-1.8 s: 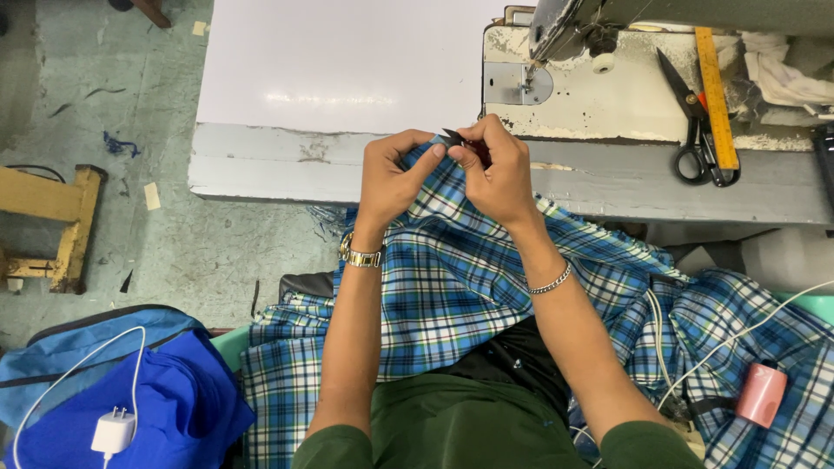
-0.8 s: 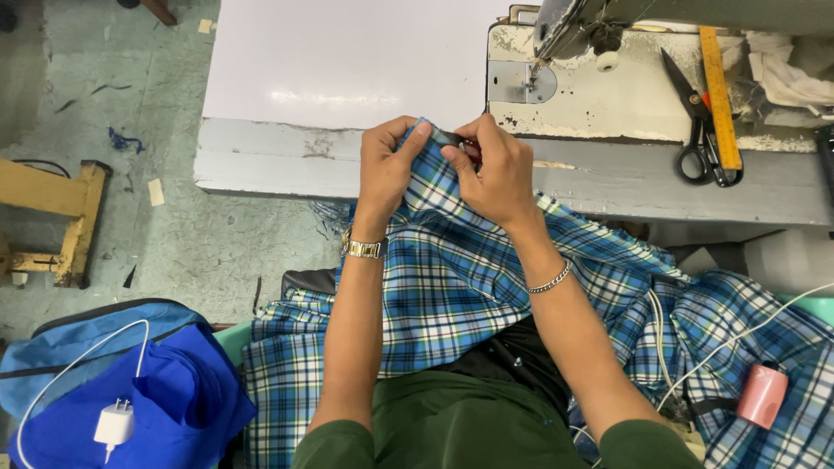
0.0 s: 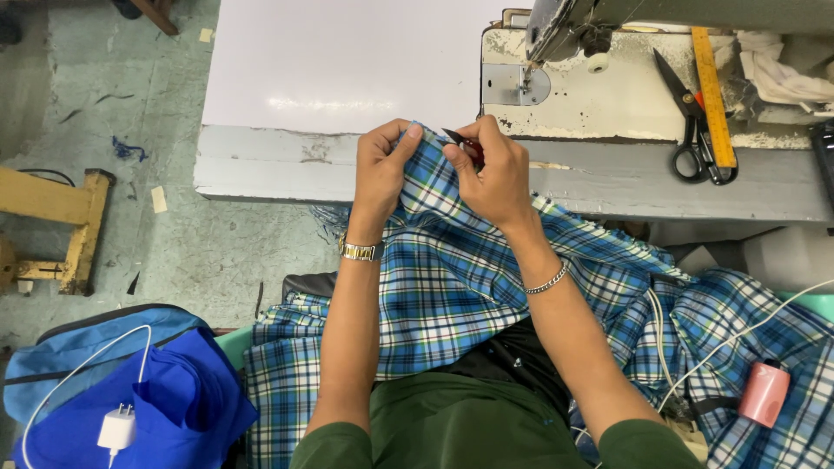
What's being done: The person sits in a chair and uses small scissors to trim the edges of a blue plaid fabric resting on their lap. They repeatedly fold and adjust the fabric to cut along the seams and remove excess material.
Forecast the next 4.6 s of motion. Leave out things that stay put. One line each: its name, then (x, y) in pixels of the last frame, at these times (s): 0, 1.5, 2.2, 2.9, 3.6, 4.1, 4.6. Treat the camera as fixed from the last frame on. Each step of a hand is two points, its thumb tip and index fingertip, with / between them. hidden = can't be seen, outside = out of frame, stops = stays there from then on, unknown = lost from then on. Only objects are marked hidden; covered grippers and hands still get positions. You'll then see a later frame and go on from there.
blue plaid fabric: (450, 280) (452, 275) (452, 274) (449, 277) (447, 283) (436, 286) (442, 297)
small red-handled thread snips: (465, 145) (467, 152) (467, 159) (474, 207) (553, 288) (624, 285) (635, 301)
left hand: (413, 121)/(428, 142) (412, 116)/(425, 141) (413, 117)/(425, 141) (433, 133)/(439, 150) (415, 132)/(420, 154) (266, 235)/(301, 218) (245, 230)/(246, 237)
right hand: (442, 146)/(461, 141) (454, 152)/(467, 151) (442, 161)/(461, 158) (445, 195)/(479, 213) (539, 289)/(556, 300) (611, 283)/(621, 291) (606, 293)/(617, 292)

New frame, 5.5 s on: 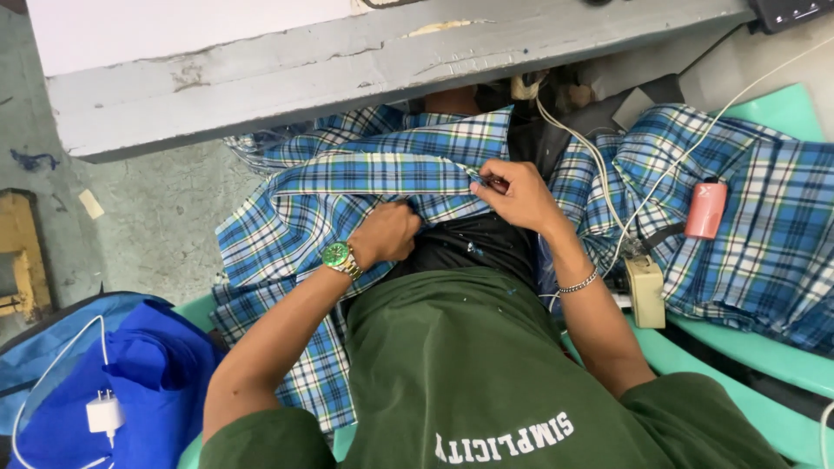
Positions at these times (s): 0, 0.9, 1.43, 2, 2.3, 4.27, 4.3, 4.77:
blue plaid fabric: (358, 195) (361, 185) (359, 191) (363, 188) (345, 196) (426, 194) stops
small red-handled thread snips: (494, 184) (506, 188) (523, 200) (501, 201) (520, 189) hidden hidden hidden
left hand: (409, 246)/(404, 235) (405, 247)/(402, 231) (475, 205)/(468, 197) (450, 203)/(441, 204) (453, 183)/(445, 181) (367, 274)/(362, 268) (368, 272)/(363, 268) (360, 244)/(357, 243)
right hand: (474, 190)/(483, 186) (485, 191)/(487, 186) (497, 192)/(504, 190) (478, 205)/(485, 201) (481, 189)/(491, 178) unknown

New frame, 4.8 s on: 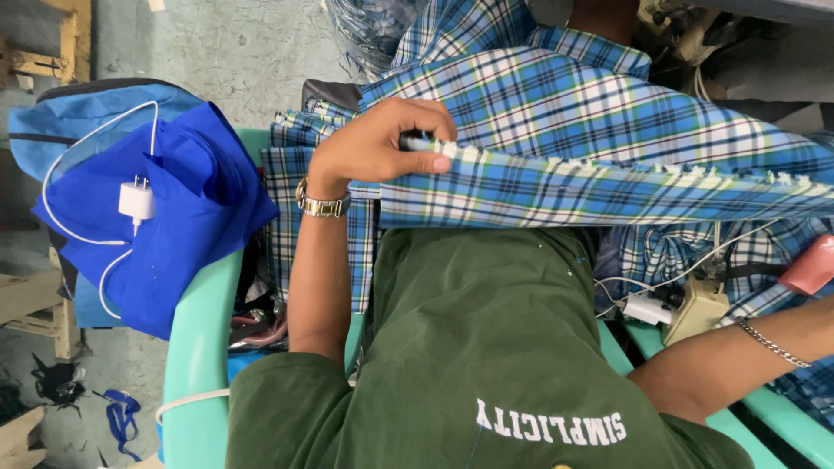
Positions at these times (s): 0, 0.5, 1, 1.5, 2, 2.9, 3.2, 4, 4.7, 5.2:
blue plaid fabric: (547, 141) (556, 134) (556, 129) (555, 127) (553, 127) (555, 125) (554, 125) (576, 129) stops
small red-handled thread snips: hidden hidden (585, 177) (573, 188) (572, 187) (572, 189) (573, 196) (592, 206) stops
left hand: (455, 166)/(449, 163) (502, 159)/(486, 164) (504, 170)/(488, 176) (520, 180)/(512, 185) (520, 184)/(512, 187) (519, 182)/(511, 188) (528, 186)/(519, 187) (551, 190)/(543, 196) (555, 194)/(555, 192) (553, 194)/(555, 190)

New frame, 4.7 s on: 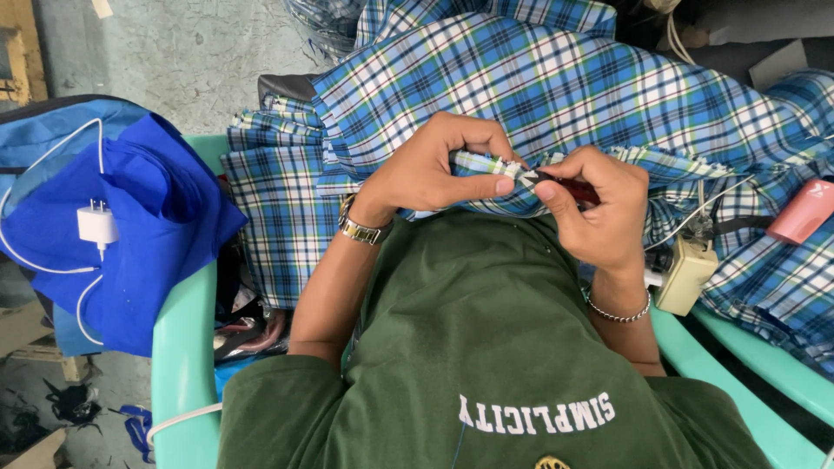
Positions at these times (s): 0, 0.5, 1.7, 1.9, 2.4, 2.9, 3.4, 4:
left hand: (522, 180)/(522, 177) (521, 180)/(523, 175) (521, 162)/(512, 159) (526, 169)/(515, 166) (531, 174)/(520, 173) (530, 176)/(523, 175) (529, 178)/(528, 171) (526, 182)/(530, 163)
right hand: (536, 173)/(544, 176) (536, 169)/(541, 176) (549, 182)/(551, 169) (559, 167)/(554, 161) (541, 173)/(547, 172) stops

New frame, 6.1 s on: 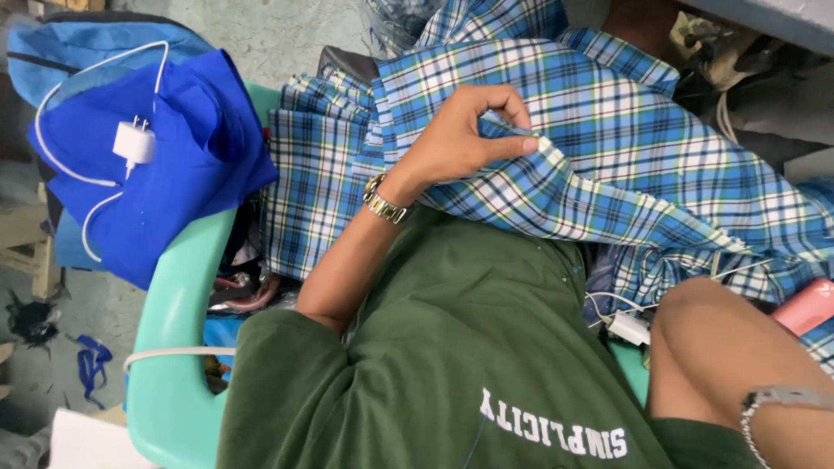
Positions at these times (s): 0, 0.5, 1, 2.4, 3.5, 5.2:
blue plaid fabric: (580, 150) (585, 151) (592, 160) (658, 285) (665, 186) (768, 231)
left hand: (539, 145)/(522, 140) (535, 145)/(520, 144) (531, 138)/(517, 138) (642, 302)/(685, 367) (667, 42)/(703, 62) (829, 344)/outside

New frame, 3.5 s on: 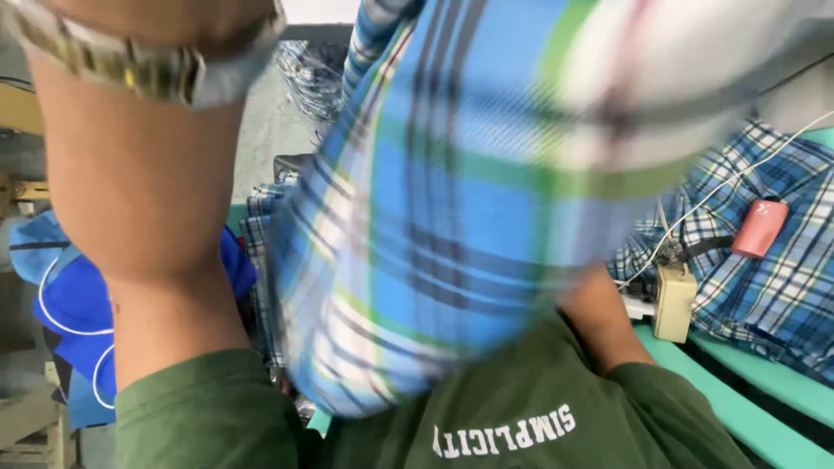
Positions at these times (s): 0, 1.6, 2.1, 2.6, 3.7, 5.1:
blue plaid fabric: (482, 195) (575, 203) (580, 196) (525, 189) (418, 166) (455, 218)
small red-handled thread snips: hidden hidden hidden (782, 154) (480, 210) (597, 161)
left hand: (430, 101)/(456, 106) (642, 274)/(655, 182) (484, 147)/(482, 156) (401, 139)/(376, 169) (237, 86)/(223, 102) (496, 166)/(512, 169)

